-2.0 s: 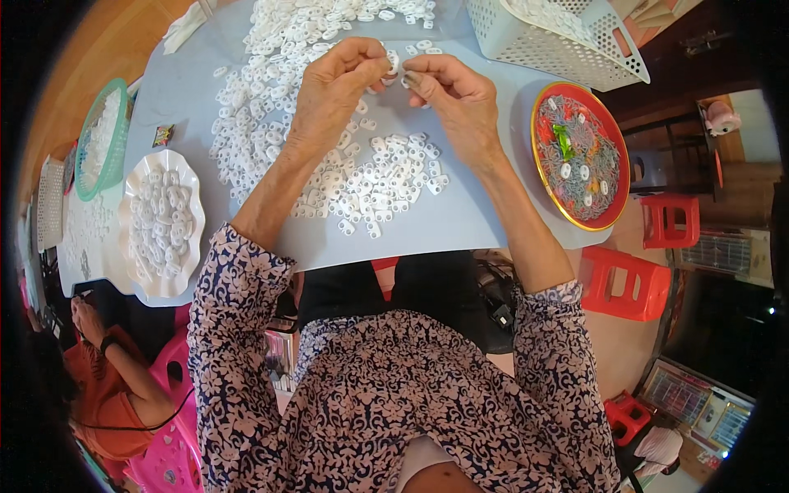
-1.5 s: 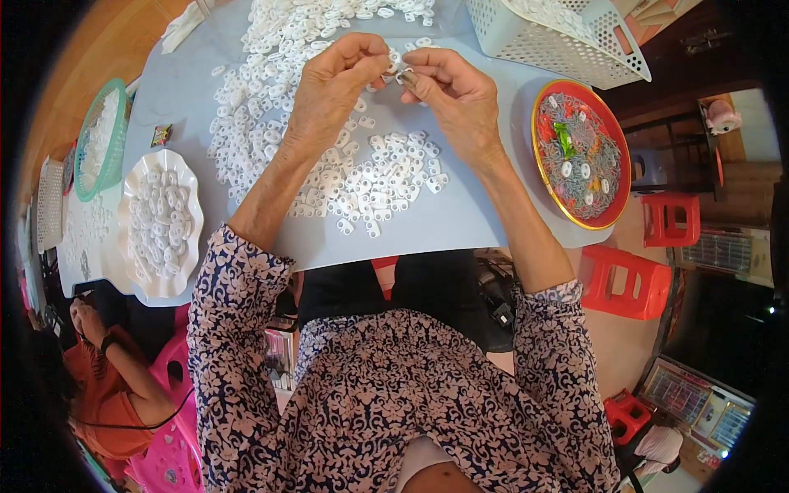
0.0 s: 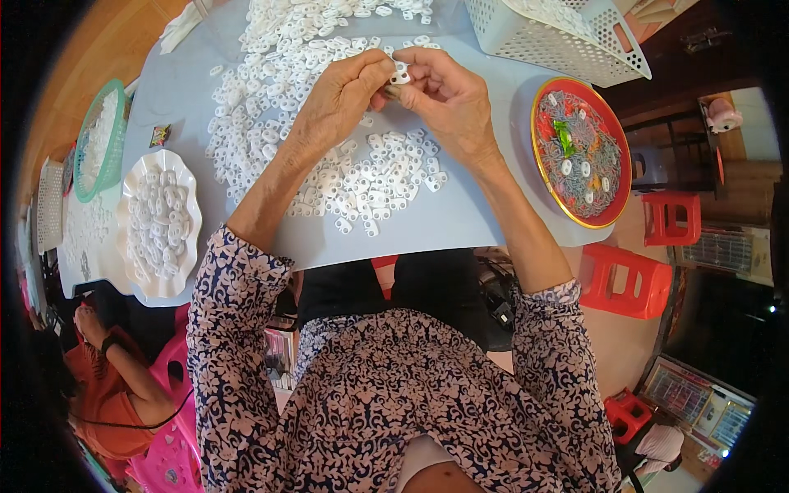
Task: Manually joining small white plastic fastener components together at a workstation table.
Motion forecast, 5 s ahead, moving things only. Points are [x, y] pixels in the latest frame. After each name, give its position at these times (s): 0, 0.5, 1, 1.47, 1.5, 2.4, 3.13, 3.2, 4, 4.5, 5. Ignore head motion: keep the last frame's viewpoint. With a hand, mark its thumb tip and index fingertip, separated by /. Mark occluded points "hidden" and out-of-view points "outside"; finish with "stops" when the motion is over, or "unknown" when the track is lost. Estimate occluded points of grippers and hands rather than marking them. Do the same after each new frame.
small metal spring: hidden hidden hidden hidden hidden hidden [420, 54] [419, 56] [392, 61] stops
left hand: [386, 64]/[390, 86] [392, 68]/[395, 93] [395, 70]/[397, 98] [400, 77]/[394, 97] [400, 79]/[395, 96] [373, 56]/[382, 77] [382, 63]/[388, 82] [381, 63]/[387, 82] [383, 64]/[392, 78] [378, 63]/[392, 74] [391, 75]/[400, 82]
right hand: [396, 90]/[398, 62] [393, 91]/[406, 73] [405, 84]/[408, 78] [416, 73]/[408, 70] [414, 73]/[408, 69] [436, 65]/[439, 61] [428, 54]/[429, 47] [424, 53]/[428, 50] [405, 58]/[407, 75] [400, 64]/[397, 69] [405, 62]/[404, 74]

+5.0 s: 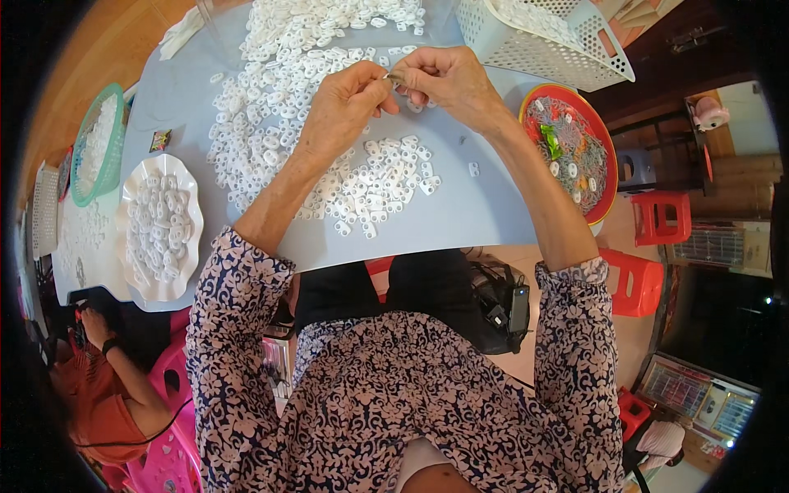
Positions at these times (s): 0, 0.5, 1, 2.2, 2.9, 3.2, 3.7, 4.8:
white plastic fastener insert: [387, 76] [384, 76] [402, 88] [407, 95] [390, 83] [392, 86] stops
small metal spring: [391, 75] [434, 68] [422, 91] [422, 66] [457, 102] [455, 102] [456, 101] hidden
left hand: [387, 84]/[395, 91] [382, 82]/[391, 89] [398, 98]/[403, 97] [399, 94]/[409, 104] [384, 83]/[393, 89] [384, 86]/[394, 93] [383, 85]/[393, 91] [389, 91]/[395, 99]
right hand: [400, 72]/[399, 83] [440, 71]/[446, 83] [432, 96]/[428, 92] [433, 74]/[430, 73] [469, 107]/[464, 101] [465, 101]/[463, 95] [463, 100]/[462, 96] [427, 104]/[426, 100]

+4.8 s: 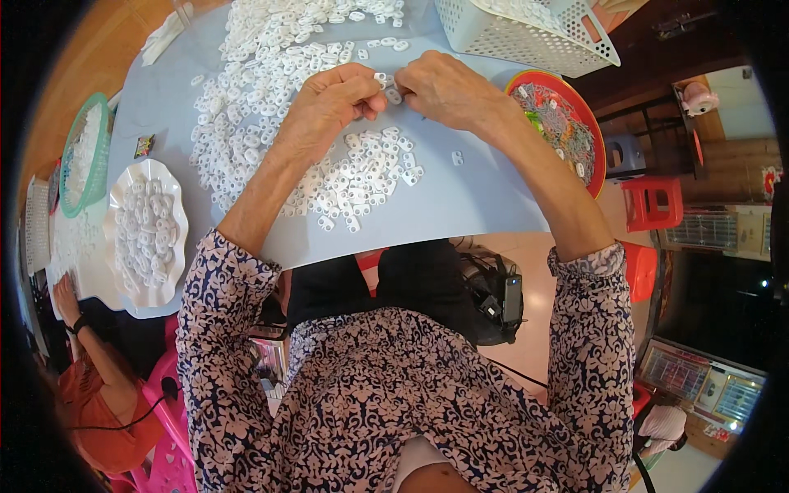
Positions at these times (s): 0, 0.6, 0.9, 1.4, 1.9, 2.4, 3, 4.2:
white plastic fastener insert: [381, 79] [376, 81] [378, 82] [377, 79] [376, 79] [381, 80] [380, 77] [409, 48]
right hand: [413, 93]/[412, 90] [390, 78]/[383, 74] [393, 74]/[389, 60] [392, 76]/[393, 55] [389, 78]/[391, 57] [396, 75]/[388, 75] [398, 69]/[390, 79] [413, 49]/[409, 49]

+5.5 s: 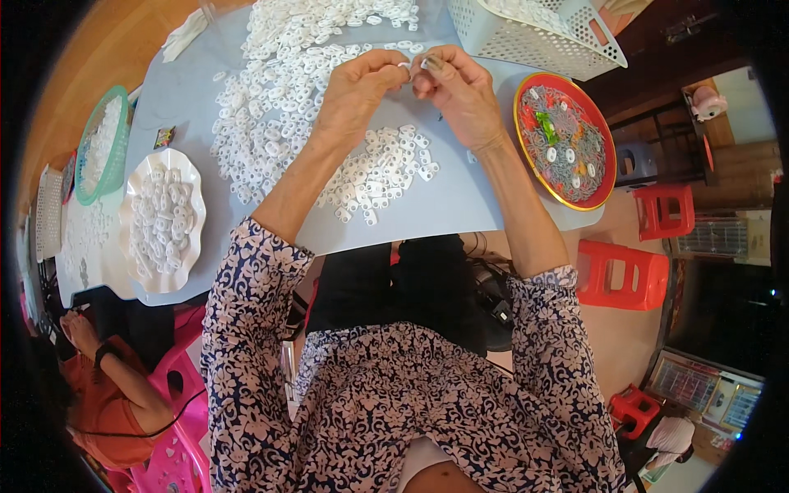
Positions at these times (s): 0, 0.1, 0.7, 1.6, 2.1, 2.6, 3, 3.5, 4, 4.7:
white plastic fastener insert: [425, 63] [428, 63] [422, 68] [412, 72] [416, 72] [414, 73] [410, 79] stops
white oval plastic fastener shell: [404, 65] [411, 69] [419, 71] [411, 68] [414, 68] [412, 69] [409, 75] stops
left hand: [404, 71]/[411, 69] [405, 71]/[412, 67] [415, 73]/[409, 41] [399, 57]/[408, 77] [403, 63]/[405, 85] [404, 71]/[403, 93] [399, 76]/[393, 100] [395, 76]/[396, 97] [393, 81]/[396, 99] [393, 77]/[386, 101]
right hand: [436, 60]/[423, 61] [439, 58]/[425, 59] [432, 62]/[420, 62] [422, 76]/[417, 63] [428, 76]/[425, 62] [422, 78]/[421, 65] [418, 83]/[417, 70] [412, 87]/[410, 68] stops

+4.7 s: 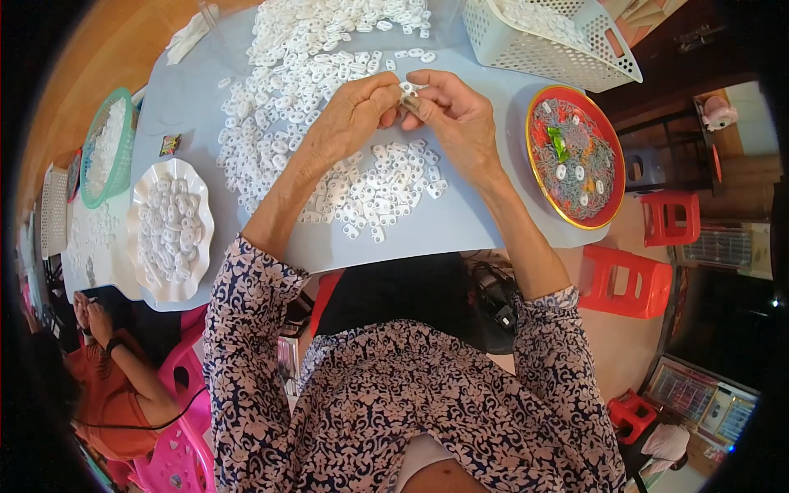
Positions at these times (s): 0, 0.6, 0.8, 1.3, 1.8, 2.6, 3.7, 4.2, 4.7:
white plastic fastener insert: [407, 91] [410, 98] [409, 98] [413, 99] [419, 100] [415, 98] [488, 3] hidden hidden
white oval plastic fastener shell: [407, 89] [410, 94] [409, 94] [413, 97] [419, 99] [415, 97] [487, 2] hidden hidden
small tangle of metal springs: [447, 131] [447, 131] [447, 131] [447, 131] [447, 131] [447, 131] [447, 131] [452, 131] [428, 97]
right hand: [411, 103]/[409, 79] [408, 114]/[404, 83] [404, 113]/[406, 88] [405, 108]/[413, 95] [408, 110]/[416, 99] [416, 107]/[412, 99] [506, 7]/[500, 11] [459, 119]/[456, 110] [439, 98]/[434, 94]

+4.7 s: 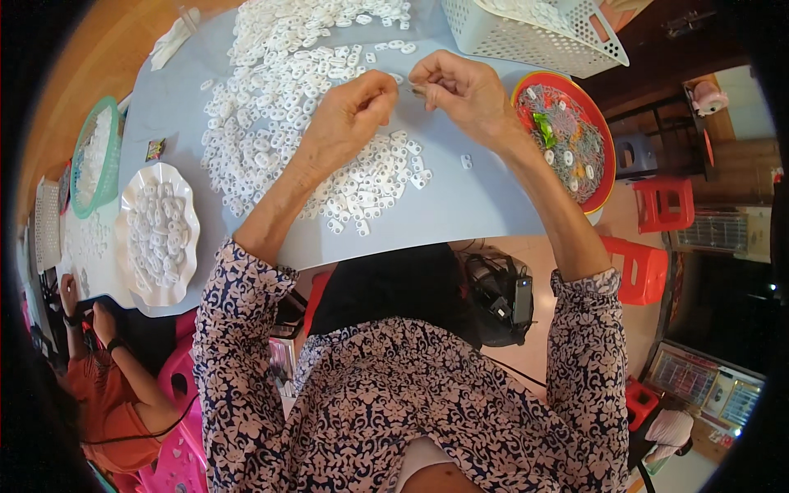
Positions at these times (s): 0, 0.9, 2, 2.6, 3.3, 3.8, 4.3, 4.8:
small tangle of metal springs: [413, 88] [399, 87] [401, 89] [424, 102] [407, 95] [407, 92] [411, 95] [415, 98]
left hand: [391, 100]/[393, 101] [392, 92]/[396, 106] [394, 94]/[400, 101] [397, 94]/[406, 110] [398, 97]/[407, 112] [398, 98]/[408, 99] stops
right hand: [424, 89]/[419, 85] [408, 84]/[402, 86] [412, 90]/[408, 93] [430, 103]/[430, 105] [414, 93]/[411, 95] [417, 98]/[413, 101] [416, 100]/[415, 106] [417, 100]/[422, 113]

